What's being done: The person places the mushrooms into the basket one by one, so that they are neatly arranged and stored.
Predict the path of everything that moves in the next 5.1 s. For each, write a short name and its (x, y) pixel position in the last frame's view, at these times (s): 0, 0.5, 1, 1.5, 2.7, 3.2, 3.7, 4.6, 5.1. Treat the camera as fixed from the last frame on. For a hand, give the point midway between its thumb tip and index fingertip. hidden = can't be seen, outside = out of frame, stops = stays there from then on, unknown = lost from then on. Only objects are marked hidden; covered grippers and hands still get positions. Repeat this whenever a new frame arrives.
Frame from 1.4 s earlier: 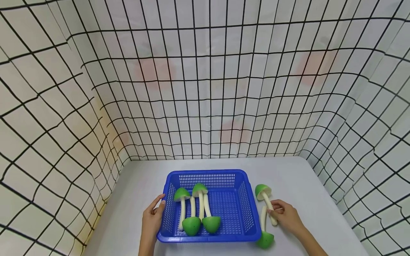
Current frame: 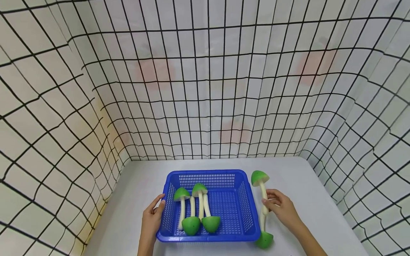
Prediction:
green-capped toy mushroom: (263, 186) (256, 185) (252, 181) (246, 180) (233, 182) (228, 185) (224, 187) (219, 191) (219, 193)
right hand: (265, 194) (259, 193) (255, 188) (249, 187) (236, 190) (231, 191) (227, 195) (222, 198) (223, 200)

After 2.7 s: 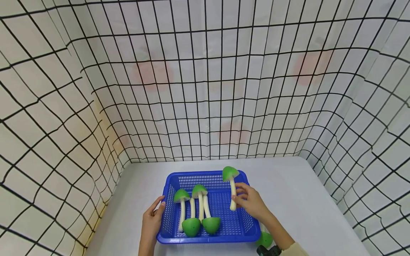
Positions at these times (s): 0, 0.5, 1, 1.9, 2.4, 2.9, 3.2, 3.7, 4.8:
green-capped toy mushroom: (233, 183) (228, 185) (224, 188) (218, 192) (219, 194) (219, 197) (220, 198) (216, 198) (216, 198)
right hand: (235, 190) (230, 192) (227, 195) (222, 199) (223, 201) (223, 202) (225, 204) (220, 205) (226, 198)

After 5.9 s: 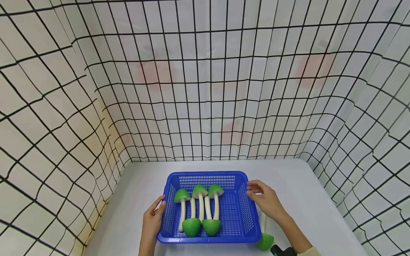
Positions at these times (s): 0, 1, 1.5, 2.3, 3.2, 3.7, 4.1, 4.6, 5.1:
green-capped toy mushroom: (263, 232) (263, 232) (263, 232) (263, 232) (264, 231) (266, 232) (268, 227) (273, 214) (269, 206)
right hand: (250, 187) (262, 192) (267, 195) (268, 204) (265, 213) (266, 214) (268, 209) (274, 197) (272, 187)

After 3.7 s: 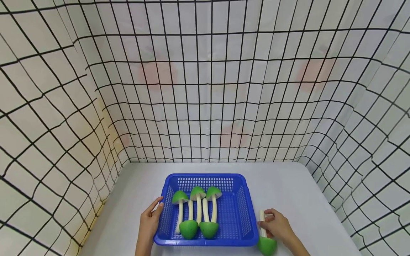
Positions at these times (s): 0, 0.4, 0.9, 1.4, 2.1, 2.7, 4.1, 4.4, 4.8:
green-capped toy mushroom: (265, 235) (267, 231) (271, 218) (270, 210) (265, 203) (253, 202) (232, 208) (229, 212) (229, 214)
right hand: (264, 217) (266, 212) (272, 200) (270, 191) (265, 183) (255, 183) (232, 190) (229, 193) (229, 196)

